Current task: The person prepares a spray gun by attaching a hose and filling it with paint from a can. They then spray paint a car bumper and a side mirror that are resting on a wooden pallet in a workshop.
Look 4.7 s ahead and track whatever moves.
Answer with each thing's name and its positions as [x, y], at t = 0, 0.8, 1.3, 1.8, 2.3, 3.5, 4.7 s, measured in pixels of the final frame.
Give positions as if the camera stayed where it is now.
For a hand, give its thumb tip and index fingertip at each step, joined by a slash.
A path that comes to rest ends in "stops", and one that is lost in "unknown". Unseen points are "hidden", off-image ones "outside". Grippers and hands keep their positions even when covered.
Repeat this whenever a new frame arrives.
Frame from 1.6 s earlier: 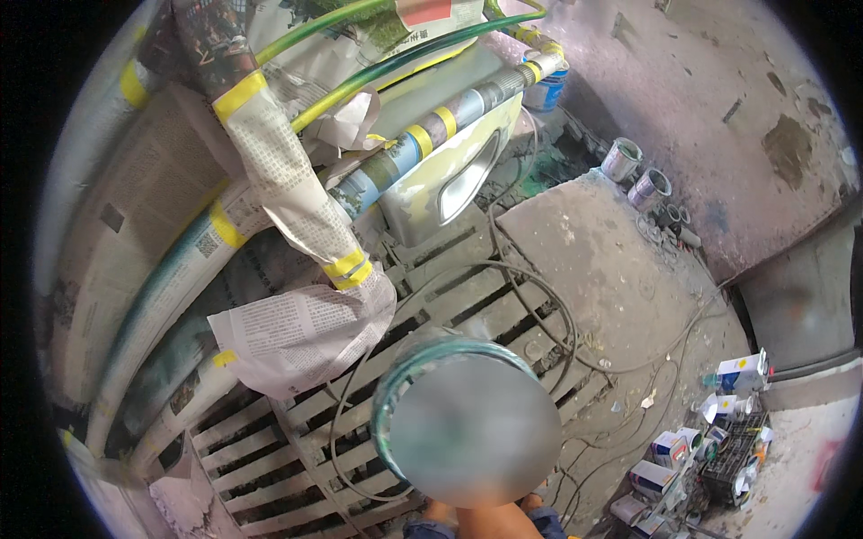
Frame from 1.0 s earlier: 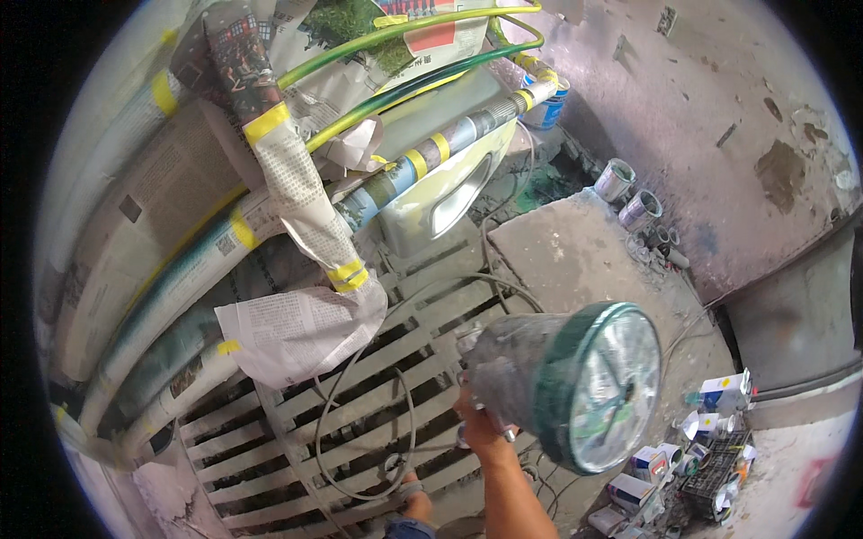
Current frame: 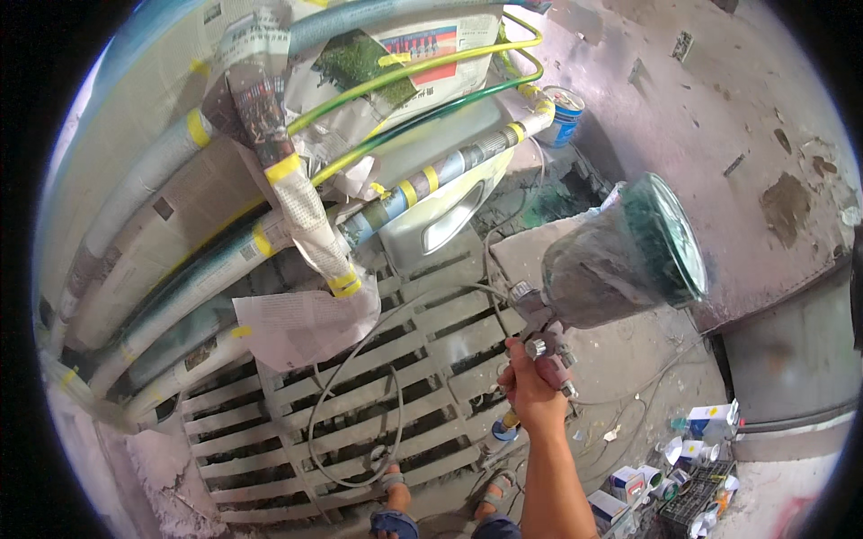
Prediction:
paint spray gun with green-lidded cup: [593, 280] [616, 222] [551, 215] [615, 204] [572, 252] [616, 250] [539, 294]
left hand: [411, 534]/[392, 516] [487, 518]/[459, 503] [477, 508]/[450, 492] [498, 517]/[469, 506] [512, 521]/[483, 517] [506, 500]/[476, 491] [559, 500]/[539, 502]
right hand: [510, 352]/[520, 348] [569, 291]/[562, 301] [525, 297]/[530, 286] [576, 258]/[563, 268] [547, 313]/[543, 311] [572, 276]/[562, 277] [517, 328]/[510, 319]

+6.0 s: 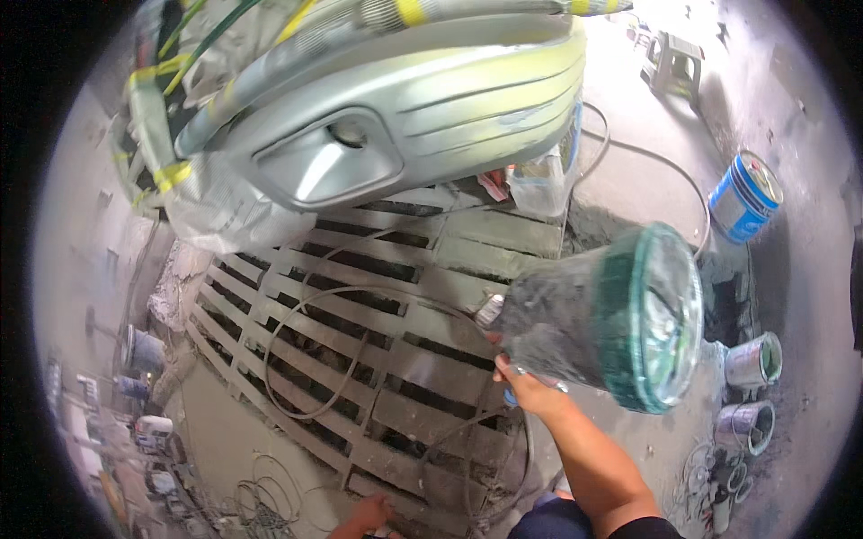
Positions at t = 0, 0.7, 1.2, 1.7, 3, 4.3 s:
paint spray gun with green-lidded cup: [573, 326] [537, 298] [640, 266] [657, 286] [681, 203] [770, 247]
left hand: [392, 510]/[384, 505] [397, 463]/[389, 451] [392, 460]/[384, 453] [394, 461]/[383, 455] [355, 499]/[348, 493] outside
right hand: [505, 362]/[501, 349] [484, 339]/[485, 331] [570, 302]/[564, 300] [584, 321]/[571, 314] [645, 274]/[627, 276] [688, 297]/[671, 296]

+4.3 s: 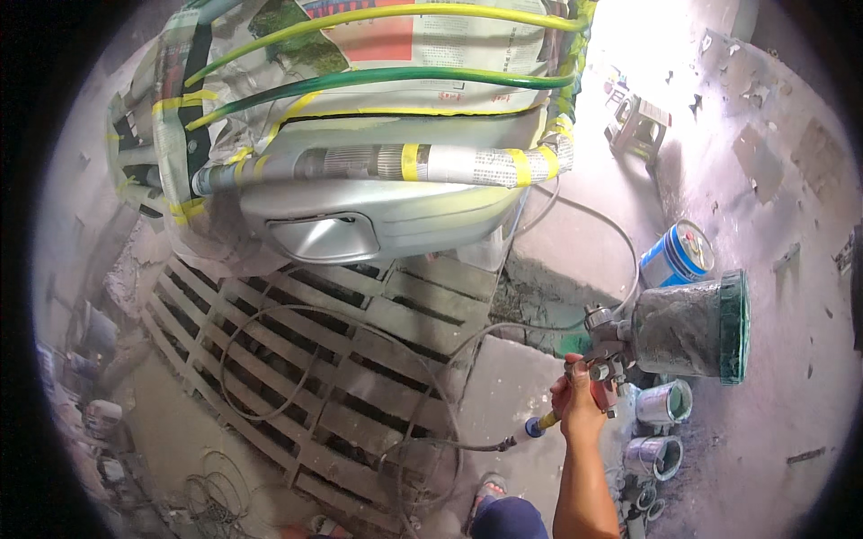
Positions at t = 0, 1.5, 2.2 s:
paint spray gun with green-lidded cup: [650, 337] [557, 335] [611, 310]
left hand: [304, 534]/[299, 531] outside outside
right hand: [574, 364]/[565, 360] [455, 410]/[443, 416] [555, 399]/[536, 398]

